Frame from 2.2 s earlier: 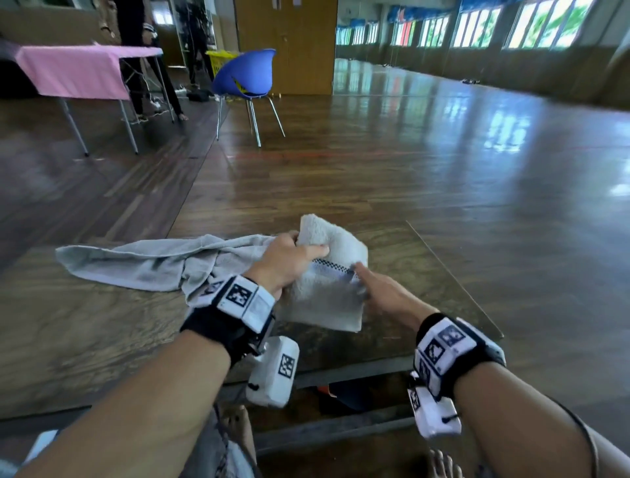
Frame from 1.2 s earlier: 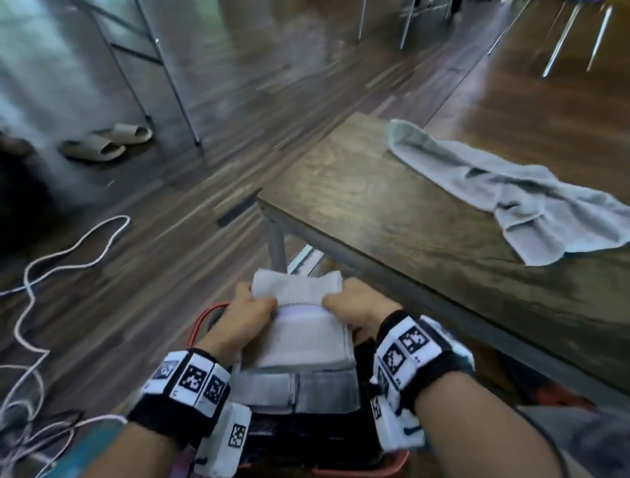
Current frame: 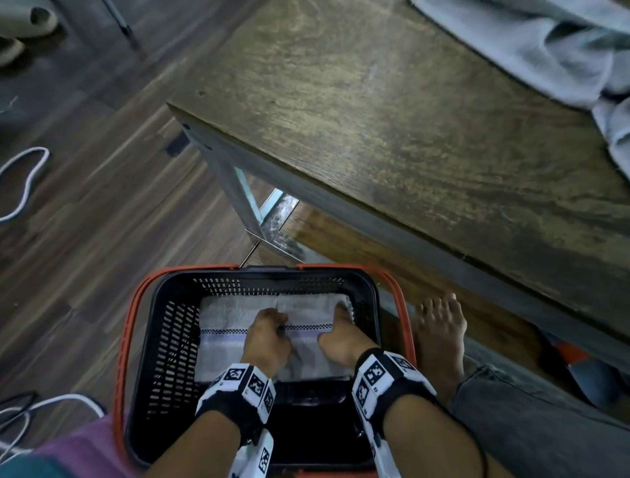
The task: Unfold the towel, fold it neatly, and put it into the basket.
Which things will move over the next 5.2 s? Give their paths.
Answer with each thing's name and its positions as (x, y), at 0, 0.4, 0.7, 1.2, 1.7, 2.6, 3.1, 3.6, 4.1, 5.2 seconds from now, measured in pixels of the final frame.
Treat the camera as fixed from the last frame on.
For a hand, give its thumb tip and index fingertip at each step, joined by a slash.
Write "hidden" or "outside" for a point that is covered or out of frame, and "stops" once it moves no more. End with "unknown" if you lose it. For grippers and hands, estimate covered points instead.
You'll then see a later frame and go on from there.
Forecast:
light grey towel with checkered stripe: (311, 336) (315, 340) (352, 388) (352, 388) hidden hidden hidden hidden hidden hidden
light grey towel with checkered stripe: (561, 51) (561, 51) (561, 51) (561, 51) outside outside outside outside outside outside
left hand: (276, 331)/(282, 315) (309, 359)/(301, 318) (300, 320)/(302, 319) outside outside outside outside outside unknown
right hand: (323, 333)/(343, 299) (322, 315)/(341, 294) (294, 315)/(303, 328) outside outside outside outside unknown

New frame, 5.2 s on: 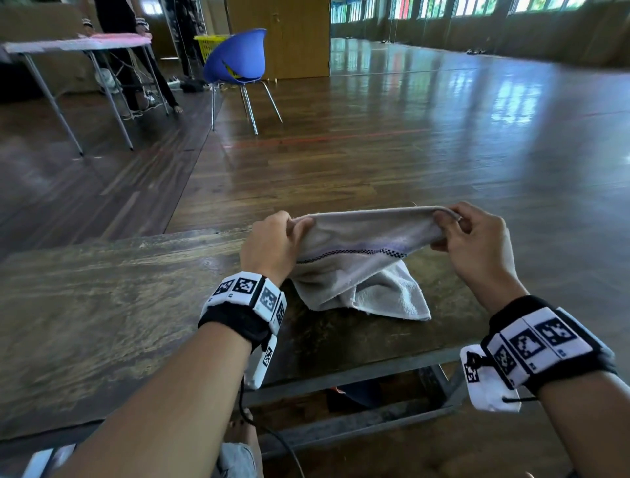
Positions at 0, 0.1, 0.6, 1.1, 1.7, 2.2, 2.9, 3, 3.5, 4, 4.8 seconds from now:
light grey towel with checkered stripe: (362, 258) (360, 258) (353, 277) (335, 286) (293, 188) (290, 190) (304, 233) (306, 235) (323, 285) (323, 287) (325, 297)
left hand: (312, 216)/(290, 238) (312, 213)/(285, 233) (317, 263)/(305, 272) (322, 287)/(317, 293) (240, 172)/(242, 174) (240, 175)/(245, 170) (242, 251)/(235, 267) (241, 252)/(240, 264) (258, 289)/(251, 304) (264, 283)/(245, 297) (264, 275)/(250, 287)
right hand: (437, 212)/(429, 216) (436, 209)/(429, 216) (378, 272)/(380, 277) (344, 280)/(333, 282) (354, 168)/(355, 162) (354, 183)/(352, 179) (399, 223)/(405, 236) (405, 232)/(408, 243) (400, 278)/(402, 297) (383, 281)/(389, 293) (384, 273)/(391, 286)

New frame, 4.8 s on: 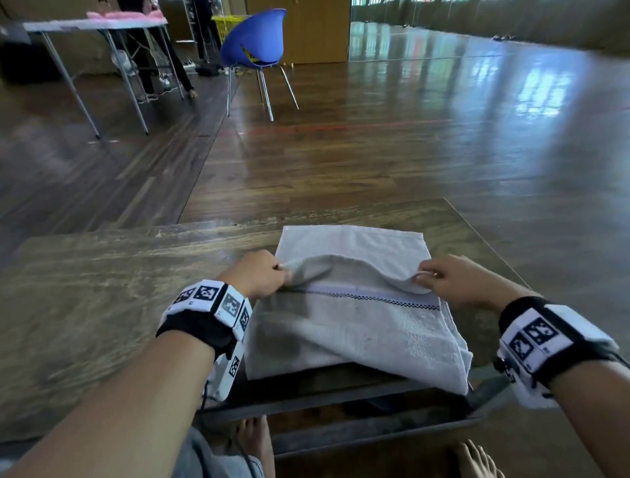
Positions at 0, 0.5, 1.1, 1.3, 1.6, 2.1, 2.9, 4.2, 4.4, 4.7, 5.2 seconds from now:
light grey towel with checkered stripe: (356, 304) (362, 320) (363, 320) (368, 316) (382, 325) (396, 322) (399, 319) (378, 314) (373, 317) (371, 316) (374, 270)
left hand: (288, 275)/(273, 287) (281, 243)/(261, 256) (285, 257)/(286, 258) (318, 240)/(319, 230) (416, 259)/(411, 246) (429, 242)/(413, 248) (409, 227)/(399, 233) (324, 237)/(319, 241) (300, 238)/(298, 248) (288, 251)/(295, 247) (277, 170)/(280, 165)
right hand: (419, 277)/(427, 292) (424, 239)/(430, 245) (406, 251)/(409, 249) (410, 241)/(414, 240) (409, 255)/(414, 246) (439, 239)/(431, 235) (420, 235)/(418, 225) (472, 220)/(474, 219) (469, 230)/(469, 230) (471, 234)/(471, 234) (496, 173)/(493, 171)

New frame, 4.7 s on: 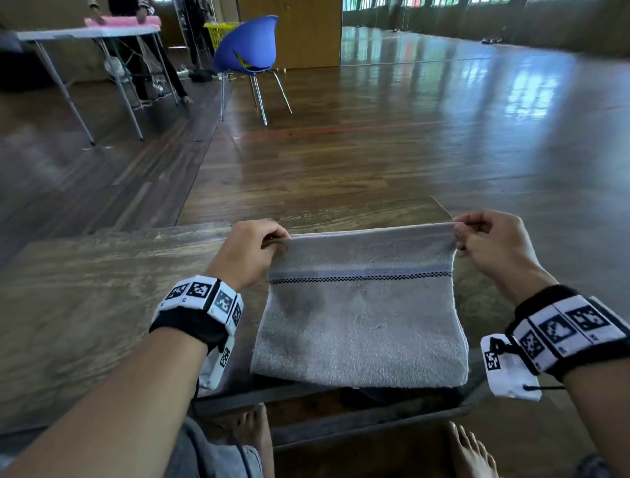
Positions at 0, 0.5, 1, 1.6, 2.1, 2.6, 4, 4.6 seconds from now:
light grey towel with checkered stripe: (362, 306) (363, 262) (387, 185) (366, 300) (363, 302) (371, 207) (366, 280) (367, 292)
left hand: (283, 247)/(289, 243) (271, 171)/(274, 166) (272, 177)/(265, 172) (285, 270)/(282, 272) (290, 277)/(288, 270) (287, 215)/(285, 206) (339, 278)/(315, 291) (370, 303)/(359, 266)
right hand: (453, 228)/(453, 227) (472, 170)/(469, 169) (521, 158)/(514, 159) (449, 263)/(447, 265) (425, 265)/(426, 265) (468, 213)/(466, 203) (402, 276)/(424, 297) (365, 296)/(366, 265)

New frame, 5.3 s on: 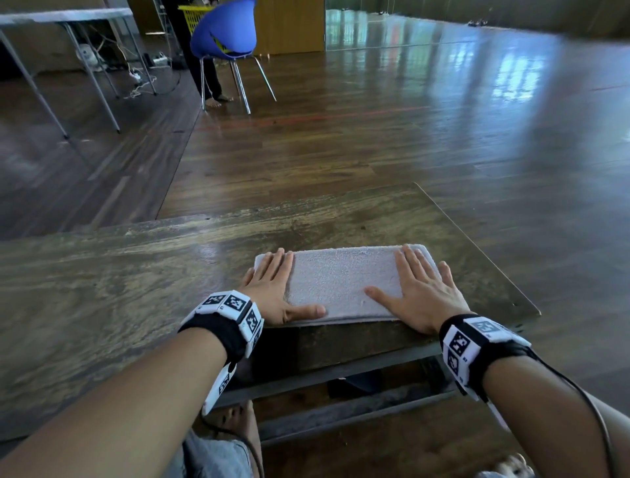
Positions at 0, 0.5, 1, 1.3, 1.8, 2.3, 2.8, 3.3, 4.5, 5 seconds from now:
light grey towel with checkered stripe: (345, 284) (347, 283) (353, 272) (357, 274) (348, 265) (338, 292) (342, 291) (343, 285) (346, 291) (351, 281)
left hand: (323, 313)/(291, 253) (304, 279)/(290, 255) (293, 325)/(322, 293) (311, 292)/(327, 287) (318, 249)/(310, 261) (309, 256)/(291, 271) (312, 255)/(295, 269) (321, 251)/(311, 241) (330, 264)/(318, 242) (335, 248)/(315, 246)
right hand: (368, 286)/(399, 249) (321, 300)/(328, 286) (414, 330)/(376, 280) (413, 338)/(377, 285) (364, 275)/(379, 287) (365, 267)/(370, 278) (366, 264)/(383, 257) (377, 278)/(402, 290) (351, 277)/(379, 247) (354, 266)/(391, 242)

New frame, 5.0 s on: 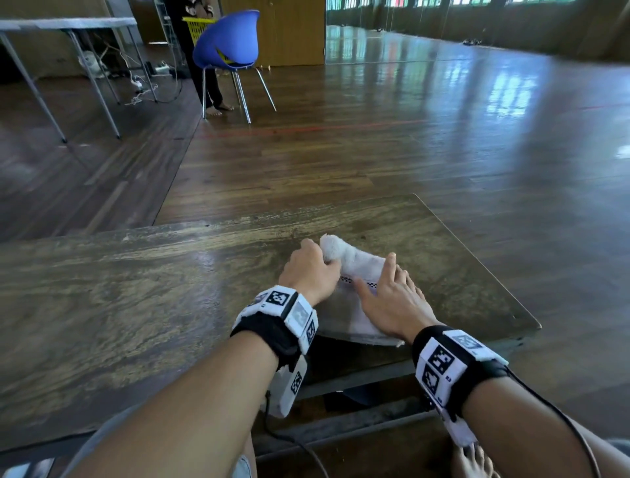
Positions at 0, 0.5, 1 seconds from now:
light grey towel with checkered stripe: (351, 291) (259, 209) outside
left hand: (336, 258)/(316, 255) (228, 161)/(216, 153) outside
right hand: (354, 276)/(392, 253) (307, 205)/(317, 192) outside

